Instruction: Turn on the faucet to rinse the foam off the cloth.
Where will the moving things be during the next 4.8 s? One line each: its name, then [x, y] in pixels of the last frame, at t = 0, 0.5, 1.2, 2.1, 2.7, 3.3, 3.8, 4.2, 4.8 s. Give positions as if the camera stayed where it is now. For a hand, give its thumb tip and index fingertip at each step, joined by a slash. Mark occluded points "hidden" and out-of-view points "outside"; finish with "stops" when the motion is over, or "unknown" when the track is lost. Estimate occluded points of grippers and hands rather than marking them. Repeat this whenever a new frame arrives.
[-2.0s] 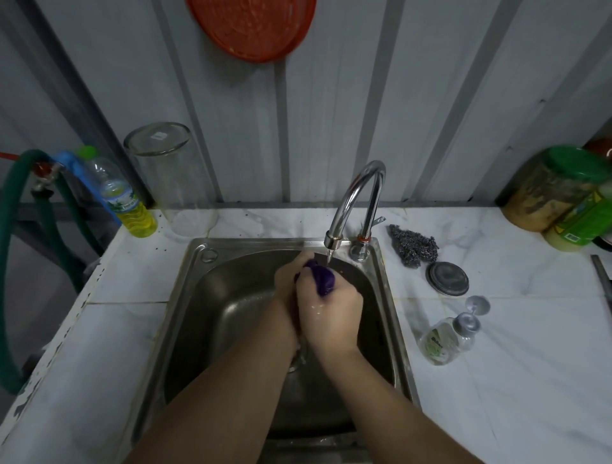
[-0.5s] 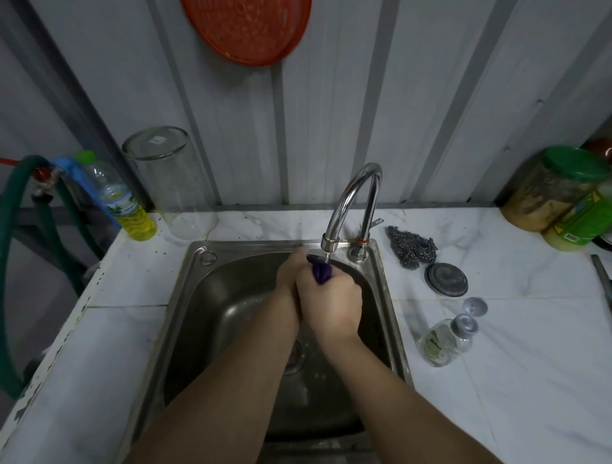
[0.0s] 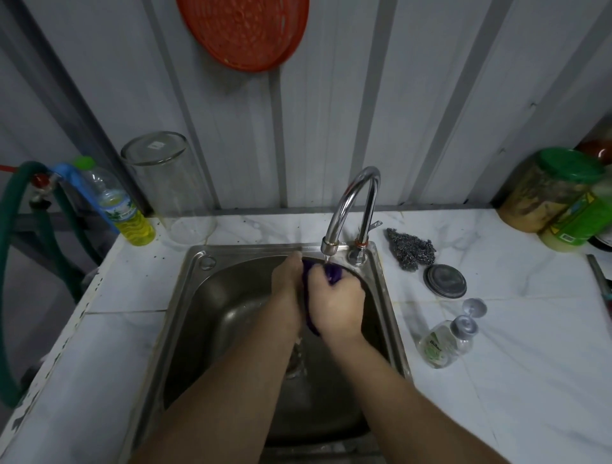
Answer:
dark purple cloth: [322, 276] [329, 293] [325, 286] [325, 297] [319, 272] [325, 287] [313, 277] [322, 282] [327, 284]
left hand: [305, 259]/[314, 268] [318, 256]/[334, 270] [343, 324]/[345, 313] [324, 290]/[333, 300] [314, 269]/[327, 279] [304, 268]/[312, 269] [322, 268]/[327, 265] [345, 296]/[344, 289] [333, 307]/[318, 287]
right hand: [316, 266]/[312, 291] [339, 246]/[334, 263] [328, 245]/[326, 250] [342, 232]/[335, 249] [302, 267]/[307, 282] [339, 272]/[339, 267] [336, 275]/[339, 254] [313, 262]/[312, 263] [321, 264]/[323, 265]

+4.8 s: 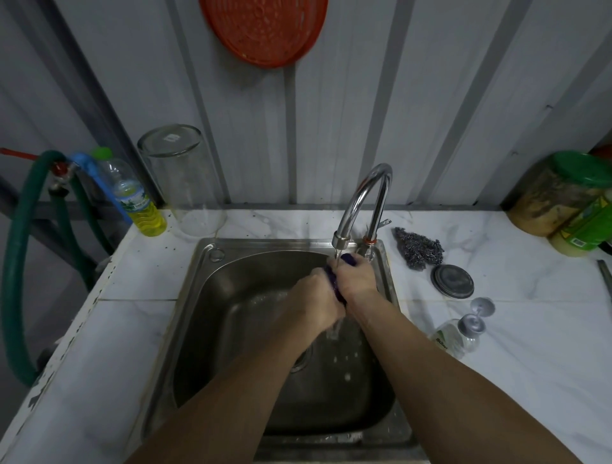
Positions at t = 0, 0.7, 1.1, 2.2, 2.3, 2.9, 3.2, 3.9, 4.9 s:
dark purple cloth: [336, 279] [332, 273] [334, 270] [348, 272] [331, 270] [317, 264] [331, 275] [339, 284] [321, 283]
left hand: [341, 302]/[327, 282] [330, 243]/[327, 253] [322, 250]/[332, 259] [318, 238]/[331, 254] [312, 240]/[324, 252] [303, 241]/[313, 242] [324, 252]/[332, 260] [344, 275]/[336, 264] [322, 249]/[326, 256]
right hand: [330, 259]/[333, 260] [336, 252]/[335, 257] [320, 256]/[323, 266] [329, 259]/[327, 260] [333, 255]/[329, 257] [320, 254]/[321, 260] [339, 280]/[343, 258] [350, 265]/[342, 267] [331, 258]/[325, 279]

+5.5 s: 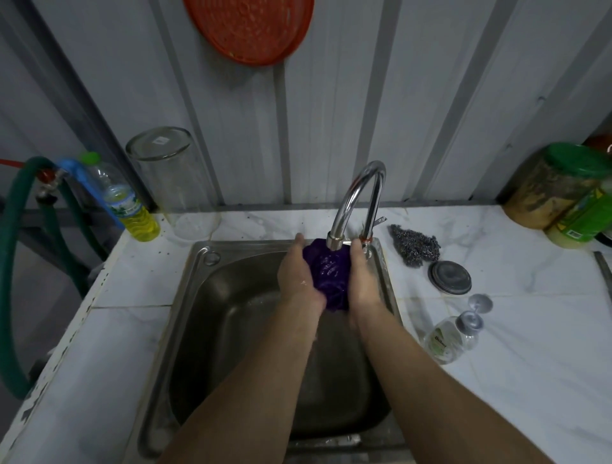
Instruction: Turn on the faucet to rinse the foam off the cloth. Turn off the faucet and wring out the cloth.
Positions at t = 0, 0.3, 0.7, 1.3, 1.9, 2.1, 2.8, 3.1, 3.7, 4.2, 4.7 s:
dark purple cloth: [329, 274] [333, 272] [319, 280] [327, 286] [330, 297] [333, 295] [340, 287] [333, 288] [331, 283] [328, 295] [322, 324]
left hand: [316, 234]/[320, 245] [316, 248]/[338, 276] [316, 250]/[331, 271] [325, 259]/[337, 266] [329, 269]/[345, 278] [336, 261]/[354, 275] [336, 263]/[333, 269] [330, 265]/[330, 268] [328, 261]/[328, 265] [309, 264]/[319, 277] [320, 277]/[334, 299]
right hand: [342, 245]/[334, 260] [326, 269]/[342, 251] [316, 295]/[311, 291] [338, 259]/[329, 273] [343, 249]/[334, 266] [346, 241]/[338, 255] [377, 209]/[377, 215] [374, 185]/[369, 208] [391, 196]/[379, 206] [339, 290]/[345, 286] [332, 319]/[346, 336]

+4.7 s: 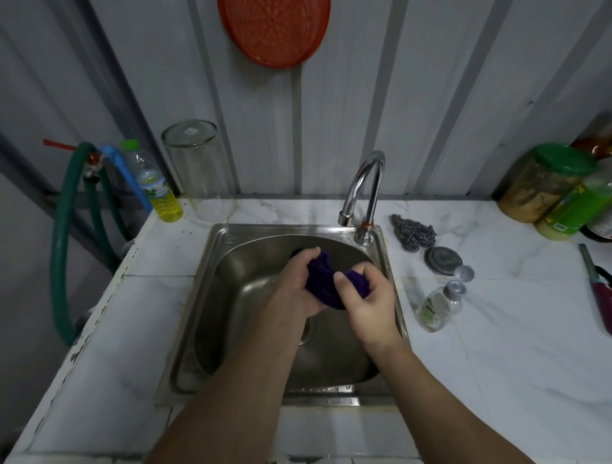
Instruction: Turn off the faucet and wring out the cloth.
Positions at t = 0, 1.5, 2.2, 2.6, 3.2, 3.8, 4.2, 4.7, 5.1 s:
dark purple cloth: [328, 282] [339, 281] [349, 265] [340, 266] [342, 269] [345, 277] [308, 257] [330, 271] [319, 276]
left hand: [328, 246]/[338, 265] [342, 297]/[330, 283] [367, 262]/[377, 287] [358, 291]/[348, 293] [349, 292]/[341, 288] [365, 304]/[341, 294] [295, 244]/[300, 244] [321, 223]/[350, 238] [312, 258]/[335, 265]
right hand: [337, 275]/[348, 289] [331, 243]/[331, 252] [333, 241]/[335, 243] [324, 244]/[335, 247] [341, 242]/[335, 255] [345, 243]/[341, 256] [358, 262]/[355, 269] [329, 252]/[330, 256] [324, 251]/[328, 263]

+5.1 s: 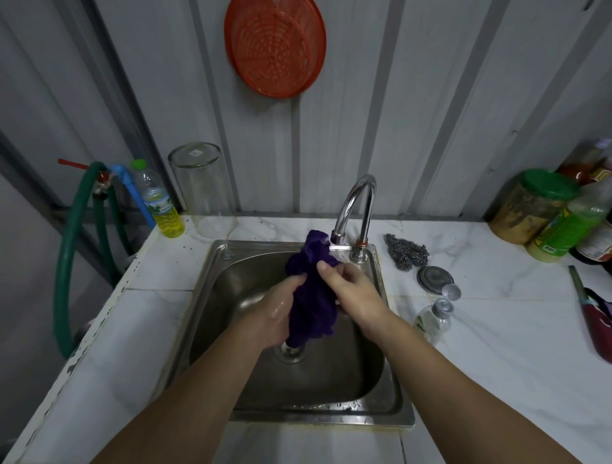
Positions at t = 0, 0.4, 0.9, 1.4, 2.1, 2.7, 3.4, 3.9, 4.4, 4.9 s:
dark purple cloth: [312, 292] [293, 329] [311, 295] [318, 310] [314, 316] [327, 308] [333, 324] [395, 383] [500, 437] [493, 437]
left hand: [305, 275]/[327, 282] [299, 292]/[315, 294] [294, 274]/[290, 273] [307, 269]/[306, 260] [307, 285]/[303, 241] [322, 288]/[319, 279] [323, 308]/[319, 289] [384, 351]/[384, 335] [483, 412]/[476, 401] [475, 406]/[459, 396]
right hand: [316, 268]/[320, 280] [307, 298]/[306, 272] [311, 293]/[316, 268] [322, 251]/[322, 251] [324, 299]/[354, 242] [343, 293]/[333, 277] [333, 314]/[337, 291] [410, 359]/[413, 344] [513, 414]/[513, 405] [500, 405]/[511, 409]

